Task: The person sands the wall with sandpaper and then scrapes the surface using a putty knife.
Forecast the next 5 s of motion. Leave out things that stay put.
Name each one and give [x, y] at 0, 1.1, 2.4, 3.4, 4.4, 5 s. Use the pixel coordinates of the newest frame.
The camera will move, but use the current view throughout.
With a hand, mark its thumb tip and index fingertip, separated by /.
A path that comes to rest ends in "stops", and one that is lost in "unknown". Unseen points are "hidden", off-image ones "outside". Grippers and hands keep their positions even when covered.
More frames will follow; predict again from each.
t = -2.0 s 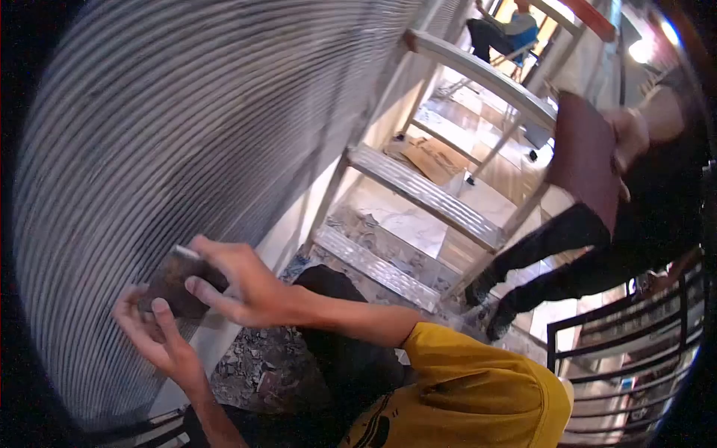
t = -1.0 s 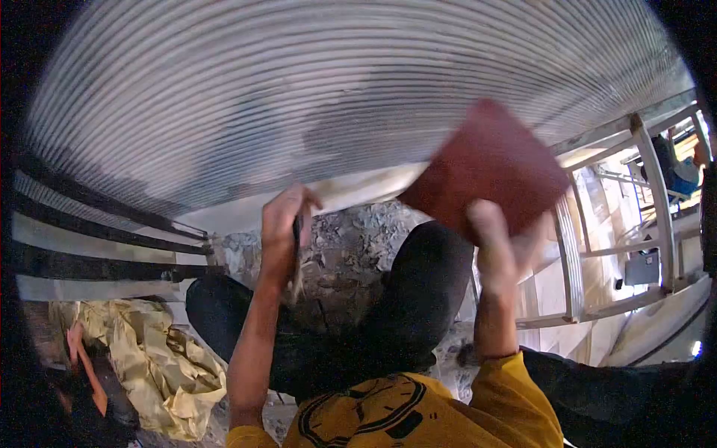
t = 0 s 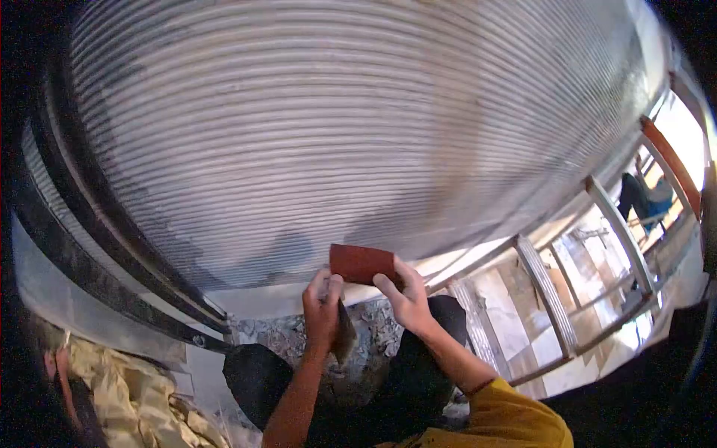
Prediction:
reddish-brown sandpaper sheet: [362, 263] [278, 280] [279, 263] hidden hidden hidden
metal putty knife: [342, 329] [290, 345] [269, 323] hidden hidden hidden
left hand: [339, 278]/[341, 275] [257, 282]/[256, 282] [255, 261]/[259, 254] unknown
right hand: [374, 277]/[370, 258] [275, 295]/[280, 265] unknown

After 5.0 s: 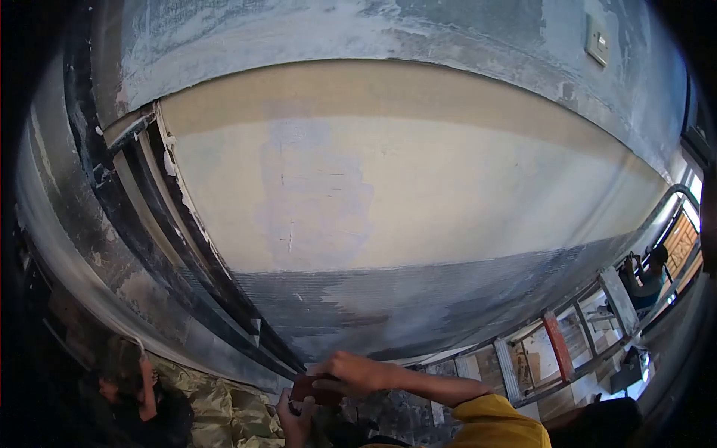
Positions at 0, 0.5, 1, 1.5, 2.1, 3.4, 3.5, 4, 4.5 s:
reddish-brown sandpaper sheet: [317, 390] [305, 404] [302, 397] [293, 411] [304, 410] [272, 365] [266, 364] [261, 319] [256, 300]
left hand: [314, 395]/[303, 389] [299, 402]/[291, 397] [297, 396]/[282, 391] [300, 395]/[290, 389] [301, 396]/[295, 390] [264, 369]/[263, 363] [259, 367]/[259, 359] [255, 332]/[256, 324] [247, 314]/[254, 311]
right hand: [319, 383]/[311, 376] [459, 223]/[458, 213] [435, 197]/[446, 167] [399, 157]/[411, 103] [314, 96]/[309, 33] [261, 97]/[257, 41] [257, 97]/[250, 42] [261, 146]/[262, 92] [293, 95]/[285, 35]

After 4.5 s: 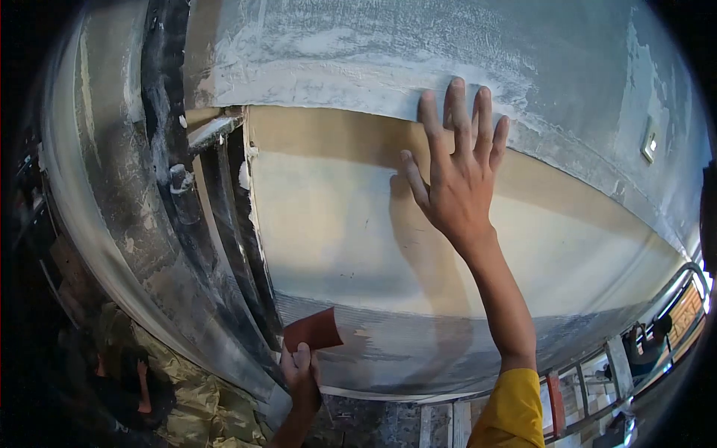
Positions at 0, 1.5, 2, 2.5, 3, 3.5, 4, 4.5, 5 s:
reddish-brown sandpaper sheet: [313, 332] [342, 360] [352, 380] [429, 312] [503, 106] [423, 96] [322, 54] [387, 75] [506, 70]
metal putty knife: hidden [335, 417] [338, 412] [304, 415] [250, 374] [245, 371] stops
left hand: [303, 344]/[307, 341] [328, 373]/[321, 364] [344, 389]/[332, 377] [296, 382]/[282, 370] [242, 333]/[221, 317] [246, 333]/[225, 314] [248, 332]/[233, 322] [250, 338]/[230, 315] [248, 337]/[227, 317]
right hand: [415, 154]/[430, 97] [351, 371]/[345, 339] [351, 394]/[340, 385] [428, 339]/[424, 296] [466, 128]/[501, 86] [377, 131]/[408, 66] [311, 57]/[301, 29] [359, 105]/[390, 52] [435, 75]/[458, 64]

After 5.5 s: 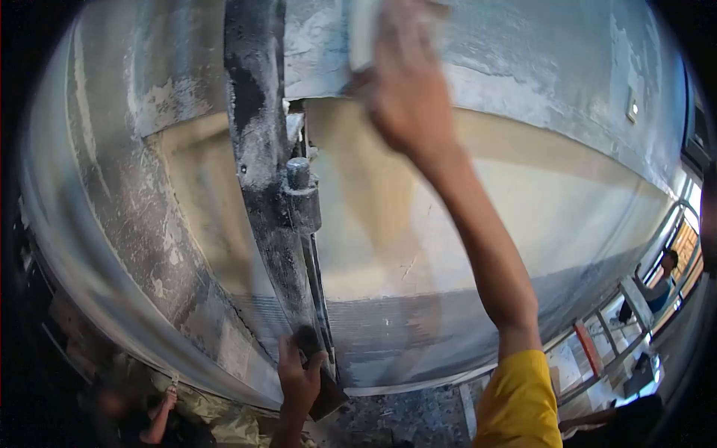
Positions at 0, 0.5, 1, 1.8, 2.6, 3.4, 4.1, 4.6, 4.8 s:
reddish-brown sandpaper sheet: [392, 28] [332, 14] outside [347, 91] [469, 74] [460, 99] [468, 98] [482, 107] [574, 122]
left hand: [326, 354]/[296, 328] [324, 351]/[302, 337] [327, 349]/[304, 343] [325, 352]/[294, 340] [323, 351]/[290, 339] [319, 352]/[288, 341] [316, 349]/[289, 340] [307, 351]/[276, 344] [307, 351]/[280, 346]
right hand: [366, 64]/[384, 22] [346, 51]/outside [305, 26]/outside [356, 141]/[333, 84] [455, 114]/[469, 57] [437, 137]/[452, 79] [434, 132]/[456, 75] [462, 141]/[478, 87] [542, 135]/[563, 106]

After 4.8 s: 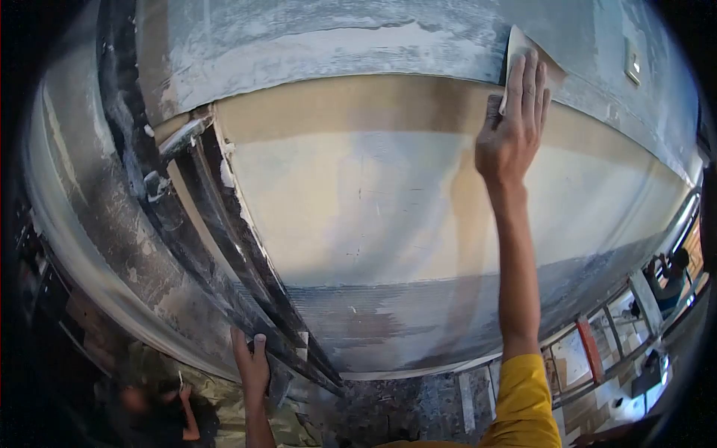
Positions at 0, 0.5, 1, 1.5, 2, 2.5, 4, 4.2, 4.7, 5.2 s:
reddish-brown sandpaper sheet: [529, 69] [497, 58] [463, 21] [380, 63] [390, 47] [410, 53] [347, 79] [480, 5] [313, 64] [407, 44]
left hand: [258, 334]/[238, 328] [258, 333]/[240, 328] [259, 333]/[243, 327] [261, 333]/[244, 323] [263, 333]/[248, 325] [264, 335]/[249, 328] [263, 334]/[252, 323] [262, 332]/[251, 322] [262, 336]/[252, 326] [263, 333]/[247, 321]
right hand: [485, 92]/[506, 47] [464, 84]/[485, 39] [437, 61]/[451, 5] [375, 111]/[367, 41] [387, 88]/[370, 35] [385, 94]/[393, 34] [419, 83]/[429, 24] [409, 42]/outside [316, 114]/[300, 48] [384, 88]/[376, 33]

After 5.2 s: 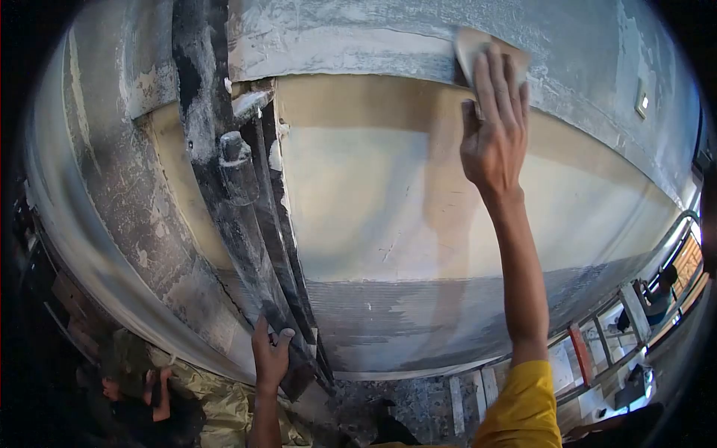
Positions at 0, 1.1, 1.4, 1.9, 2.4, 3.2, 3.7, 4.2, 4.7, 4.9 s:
reddish-brown sandpaper sheet: [491, 67] [392, 37] [473, 28] [419, 5] [494, 52] [419, 75] [336, 68] [285, 52] [276, 53] [310, 63]
right hand: [461, 99]/[470, 52] [418, 80]/[444, 28] [447, 51]/[472, 7] [417, 28]/outside [433, 99]/[450, 39] [384, 119]/[399, 56] [337, 118]/[325, 56] [294, 101]/[275, 45] [290, 98]/[262, 50] [318, 112]/[289, 55]

